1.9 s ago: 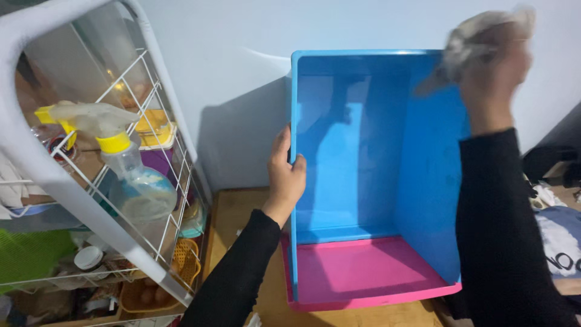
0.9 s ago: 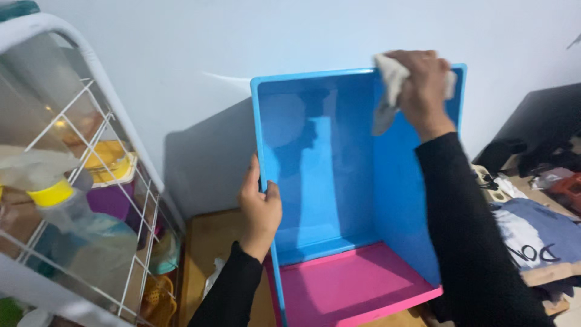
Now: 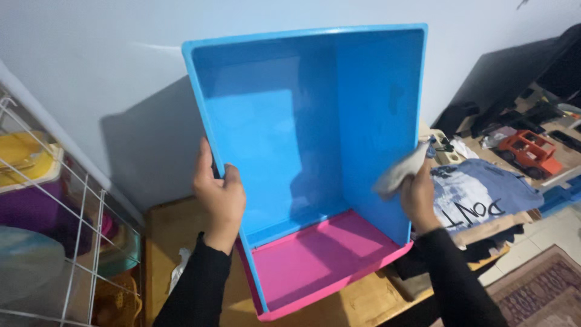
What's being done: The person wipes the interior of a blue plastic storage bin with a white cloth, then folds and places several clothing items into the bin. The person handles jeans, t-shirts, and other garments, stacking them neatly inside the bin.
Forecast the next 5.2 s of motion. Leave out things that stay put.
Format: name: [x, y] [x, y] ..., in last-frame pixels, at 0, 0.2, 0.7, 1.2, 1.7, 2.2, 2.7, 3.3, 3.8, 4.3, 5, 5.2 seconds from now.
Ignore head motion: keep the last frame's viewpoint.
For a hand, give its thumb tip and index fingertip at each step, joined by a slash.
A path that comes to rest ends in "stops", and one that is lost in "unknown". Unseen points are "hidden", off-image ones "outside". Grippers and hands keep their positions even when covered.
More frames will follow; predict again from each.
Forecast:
blue plastic bin with pink front: [313, 163] [313, 163] [326, 166] [328, 159] [336, 159] [348, 160] [337, 160] [337, 159] [337, 156] [336, 154] [312, 165] [321, 156]
off-white cleaning cloth: [404, 171] [404, 225] [371, 168] [176, 80] [189, 270] outside [304, 321] [344, 233] outside outside stops
left hand: [226, 164]/[205, 131] [228, 166]/[208, 130] [232, 159]/[212, 132] [178, 159]/[215, 149] [219, 143]/[214, 165] [215, 132]/[214, 150] [222, 126]/[219, 150] [226, 125]/[222, 151] [227, 131]/[227, 157] [242, 141]/[229, 150] [240, 144]/[230, 143] [236, 145]/[228, 148]
right hand: [412, 175]/[418, 156] [409, 230]/[415, 221] [384, 164]/[378, 135] [209, 88]/[179, 69] [250, 233]/[221, 221] [253, 324]/[237, 305] [322, 317]/[308, 302] [351, 233]/[343, 221] outside/[217, 321] [316, 263]/[315, 262] outside [263, 323]/[249, 312]

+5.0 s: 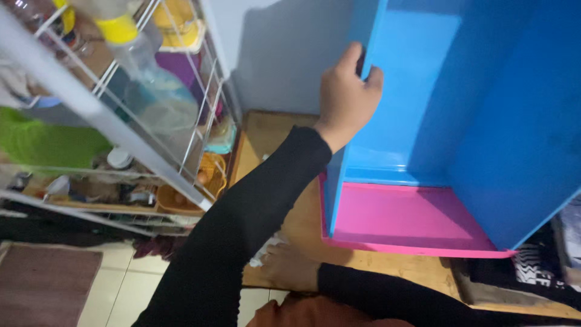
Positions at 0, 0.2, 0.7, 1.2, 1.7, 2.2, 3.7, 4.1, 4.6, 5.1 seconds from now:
blue plastic bin with pink front: [449, 114] [467, 107] [487, 109] [486, 102] [483, 110] [486, 101] [479, 93] [476, 97] [478, 106] [489, 118]
crumpled white tissue: [264, 252] [304, 250] [420, 194] [416, 190] [412, 186] [344, 223] [363, 153] outside [371, 18] [393, 172]
left hand: [375, 63]/[366, 59] [371, 63]/[361, 64] [381, 91]/[364, 54] [355, 112]/[360, 70] [355, 116]/[360, 74] [353, 114]/[356, 71] [353, 112]/[358, 69] [353, 116]/[361, 70] [351, 119]/[357, 78] [356, 118]/[360, 77]
right hand: [270, 278]/[270, 274] [320, 243]/[313, 229] [418, 196]/[424, 201] [328, 193]/[326, 190] [409, 184]/[418, 188] [346, 226]/[348, 225] [366, 158]/[361, 150] [473, 3]/outside [359, 41]/[356, 27] [395, 181]/[397, 168]

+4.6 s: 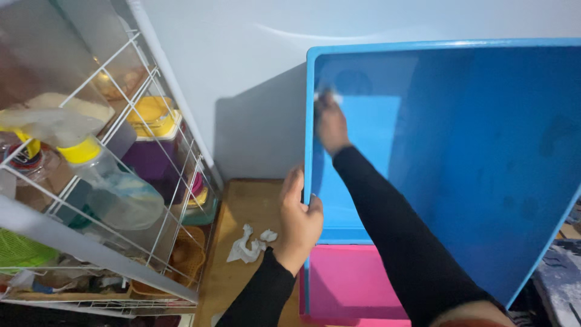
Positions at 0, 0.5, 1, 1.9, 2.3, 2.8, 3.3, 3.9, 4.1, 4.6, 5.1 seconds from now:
blue plastic bin with pink front: [422, 177] [433, 189] [405, 244] [391, 225] [396, 227] [391, 241] [391, 241] [381, 248] [381, 248] [387, 247] [387, 247]
crumpled white tissue: [327, 96] [368, 228] [430, 279] [416, 234] [394, 220] [275, 215] [275, 272] hidden hidden hidden hidden
left hand: [313, 195]/[312, 160] [318, 193]/[315, 158] [291, 203]/[288, 164] [305, 180]/[306, 163] [309, 171]/[309, 162] [267, 213]/[271, 197] [277, 212]/[276, 220] [296, 212]/[297, 199] [296, 215]/[298, 202] [427, 220]/[407, 231] [520, 210]/[507, 213]
right hand: [322, 113]/[317, 102] [373, 240]/[374, 226] [447, 291]/[444, 273] [431, 249]/[431, 231] [412, 234]/[413, 215] [275, 211]/[270, 200] [373, 235]/[372, 229] [486, 259]/[495, 228] [485, 262]/[497, 234] [496, 215]/[501, 222] [463, 149]/[464, 125]

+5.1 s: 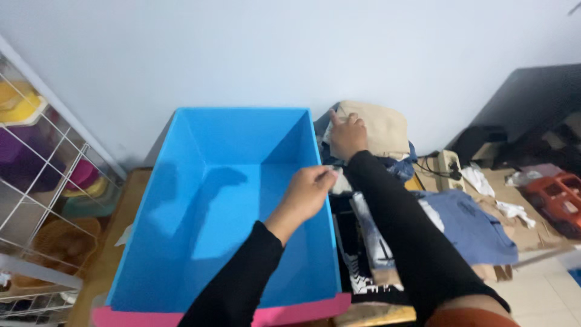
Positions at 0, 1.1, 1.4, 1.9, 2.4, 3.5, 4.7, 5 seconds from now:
folded beige shorts: [377, 129] [494, 183] [496, 241] [514, 248] stops
navy shirt with white collar and lettering: [328, 132] [328, 132] [328, 132] [328, 132] [366, 136] [431, 182] [430, 232] [436, 237]
folded blue jeans: [392, 167] [392, 167] [392, 167] [392, 167] [392, 167] [392, 167] [367, 148] [362, 147]
left hand: [335, 173]/[334, 178] [326, 144]/[380, 149] [403, 214]/[404, 202] [369, 193]/[361, 187] [338, 178]/[342, 177] [353, 156]/[391, 168] [348, 155]/[345, 159] [335, 141]/[328, 141]
right hand: [336, 132]/[335, 110] [507, 155]/[478, 139] [490, 227]/[487, 210] [386, 152]/[384, 146] [325, 133]/[323, 134] [472, 164]/[462, 168] [475, 220]/[473, 224] [473, 208]/[483, 199]

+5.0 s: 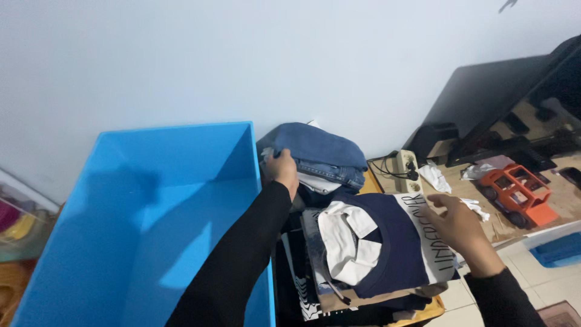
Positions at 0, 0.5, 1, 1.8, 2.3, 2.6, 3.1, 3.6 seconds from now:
folded beige shorts: [381, 298] [381, 298] [381, 298] [393, 300] [396, 301] [413, 282] outside outside
navy shirt with white collar and lettering: [386, 243] [381, 240] [381, 240] [381, 240] [373, 260] [377, 247] [450, 261] outside
folded blue jeans: [316, 153] [347, 116] [421, 74] [398, 221] [375, 215] [375, 205] [424, 207] outside
left hand: [286, 149]/[280, 149] [368, 80]/[356, 68] [335, 131]/[338, 142] [344, 260]/[335, 215] [325, 214]/[322, 211] [317, 212]/[318, 211] [466, 309]/[467, 313] outside
right hand: [421, 209]/[432, 198] [366, 140]/[393, 95] [429, 78]/[432, 64] [479, 228]/[472, 226] [422, 212]/[414, 220] [426, 193]/[413, 198] [494, 196]/[477, 194] outside

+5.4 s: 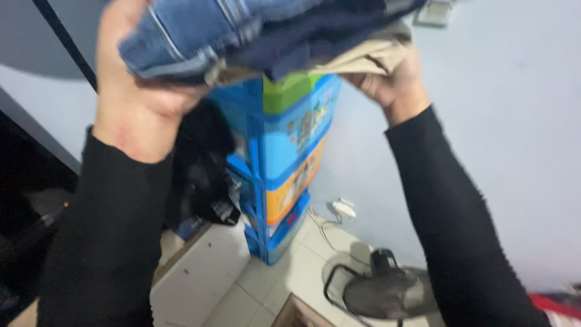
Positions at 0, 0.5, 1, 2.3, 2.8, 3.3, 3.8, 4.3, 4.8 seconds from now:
folded beige shorts: [350, 59] outside outside outside outside hidden hidden hidden hidden
navy shirt with white collar and lettering: [313, 38] outside outside outside outside hidden hidden hidden hidden
folded blue jeans: [227, 23] outside outside outside outside outside [365, 33] [333, 9] [348, 20]
blue drawer with lime green front: [290, 91] [317, 56] [332, 45] [286, 12] stops
right hand: [396, 26]/[366, 44] [326, 89]/[322, 91] [327, 81]/[315, 82] [397, 106]/[369, 114] outside outside [392, 6]/outside [340, 18]/outside [326, 19]/outside

